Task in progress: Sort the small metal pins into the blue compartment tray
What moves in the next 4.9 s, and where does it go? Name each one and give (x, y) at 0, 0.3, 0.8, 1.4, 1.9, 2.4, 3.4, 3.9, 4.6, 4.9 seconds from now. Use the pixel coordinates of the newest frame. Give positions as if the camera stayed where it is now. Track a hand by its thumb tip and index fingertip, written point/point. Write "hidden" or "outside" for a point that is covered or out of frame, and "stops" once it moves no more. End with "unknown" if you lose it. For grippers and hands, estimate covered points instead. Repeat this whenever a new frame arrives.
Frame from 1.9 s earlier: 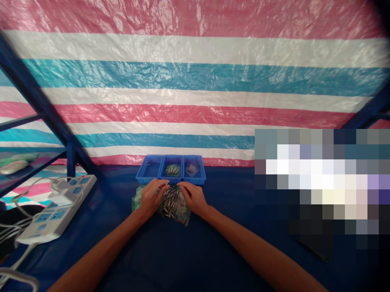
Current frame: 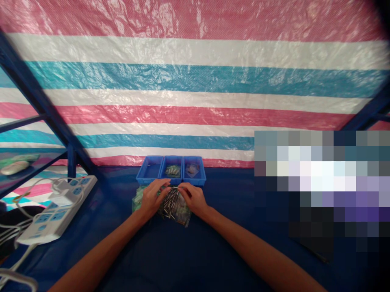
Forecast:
left hand: (168, 189)/(169, 181) (168, 188)/(169, 181) (168, 186)/(170, 184) (167, 186)/(169, 185) (168, 188)/(170, 187) (169, 190)/(170, 189) (169, 189)/(168, 186) (170, 190)/(169, 183) (170, 189)/(170, 188) (169, 189)/(169, 189)

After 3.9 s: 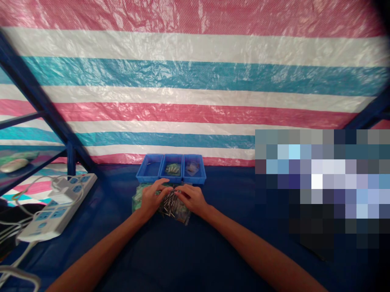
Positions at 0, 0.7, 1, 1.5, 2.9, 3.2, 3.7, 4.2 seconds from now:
small metal pin: (173, 188) (175, 185) (174, 185) (175, 185) (154, 165) stops
left hand: (170, 188)/(169, 181) (170, 187)/(170, 187) (169, 187)/(169, 188) (170, 188)/(171, 186) (154, 176)/(158, 170) (162, 180)/(164, 177) (169, 191)/(168, 191) (168, 190)/(168, 191)

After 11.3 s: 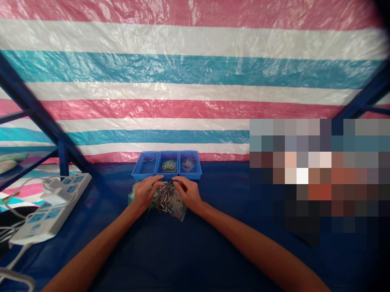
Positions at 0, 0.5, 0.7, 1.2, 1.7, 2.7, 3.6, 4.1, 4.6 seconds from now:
small metal pin: (169, 179) (169, 183) (168, 184) (168, 183) (161, 171) hidden (151, 169) stops
left hand: (161, 183)/(163, 177) (163, 185)/(166, 179) (163, 185)/(167, 180) (163, 185)/(165, 179) (154, 174)/(154, 174) (163, 184)/(165, 183) (164, 185)/(165, 184) stops

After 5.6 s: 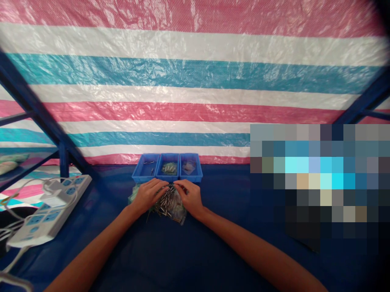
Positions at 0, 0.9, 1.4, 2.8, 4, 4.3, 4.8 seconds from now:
left hand: (166, 190)/(169, 186) (165, 188)/(167, 184) (164, 187)/(166, 185) (163, 187)/(165, 185) (160, 186)/(165, 179) (164, 188)/(166, 182) (164, 188)/(166, 183)

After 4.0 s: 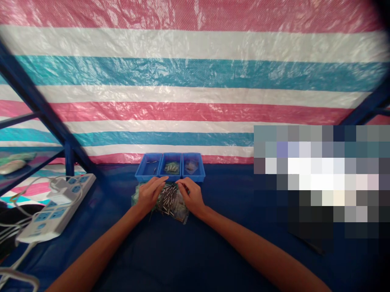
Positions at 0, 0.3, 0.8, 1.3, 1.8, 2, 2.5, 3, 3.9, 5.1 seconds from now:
left hand: (163, 185)/(168, 178) (167, 187)/(168, 181) (167, 187)/(169, 182) (163, 183)/(167, 178) (166, 186)/(170, 181) (167, 186)/(170, 182) (169, 187)/(169, 185) stops

